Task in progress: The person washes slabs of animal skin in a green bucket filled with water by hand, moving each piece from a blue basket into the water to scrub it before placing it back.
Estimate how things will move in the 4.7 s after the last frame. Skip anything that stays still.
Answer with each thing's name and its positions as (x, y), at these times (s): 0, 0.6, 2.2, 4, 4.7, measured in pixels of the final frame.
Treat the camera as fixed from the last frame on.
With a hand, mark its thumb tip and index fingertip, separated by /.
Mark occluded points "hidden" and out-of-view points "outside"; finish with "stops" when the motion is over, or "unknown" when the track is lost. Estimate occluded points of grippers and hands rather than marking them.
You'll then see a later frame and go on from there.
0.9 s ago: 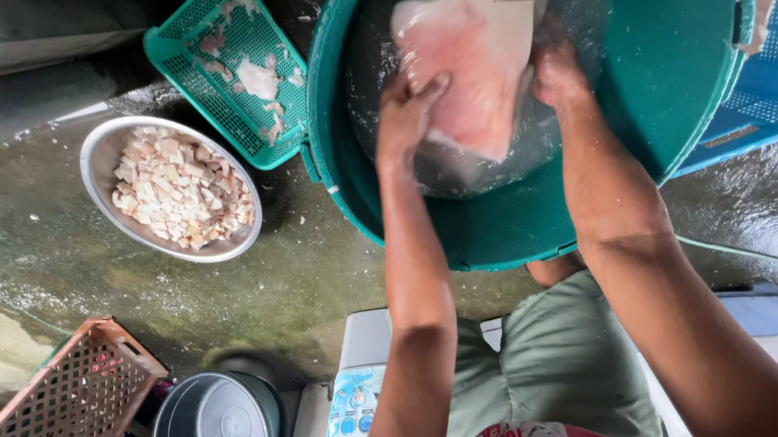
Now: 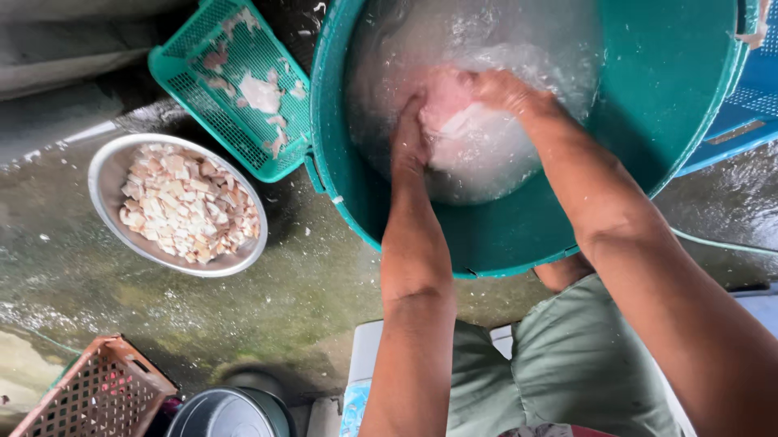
pale pink slab of animal skin: (456, 115) (463, 89) (540, 147) (669, 25) (709, 75)
pale pink slab of animal skin: hidden hidden (471, 139) (471, 139) (451, 101)
left hand: (422, 92)/(428, 88) (434, 95)/(418, 94) (503, 171)/(481, 144) (632, 48)/outside (430, 102)/(398, 91)
right hand: (454, 88)/(444, 65) (487, 82)/(496, 65) (577, 160)/(599, 134) unknown

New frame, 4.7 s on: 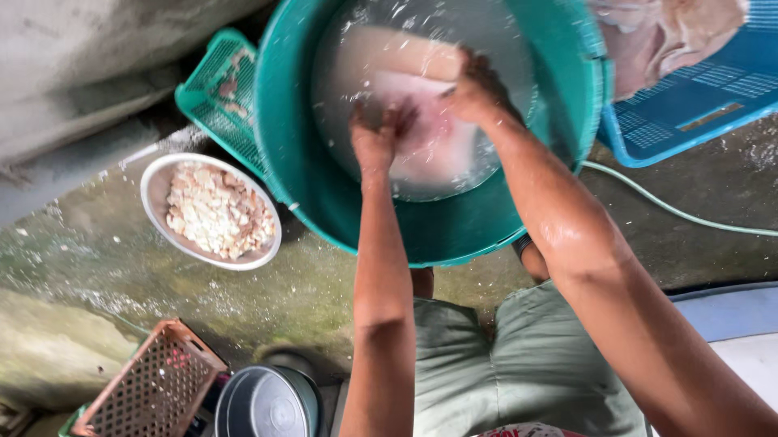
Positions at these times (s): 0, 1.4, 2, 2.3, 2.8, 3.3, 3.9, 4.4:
pale pink slab of animal skin: (416, 103) (442, 85) (421, 73) (413, 78) (465, 88) (441, 79) (541, 94) (703, 66)
left hand: (396, 106)/(368, 98) (418, 98)/(419, 110) (367, 96)/(407, 76) (397, 84)/(408, 81) (430, 96)/(434, 95) (442, 131)/(421, 104) (510, 135)/(505, 119) (699, 108)/(654, 65)
right hand: (439, 100)/(463, 47) (452, 36)/(461, 11) (461, 25)/(469, 4) (412, 90)/(402, 59) (461, 68)/(463, 60) (507, 116)/(525, 93) (609, 115)/(647, 94) (771, 109)/outside

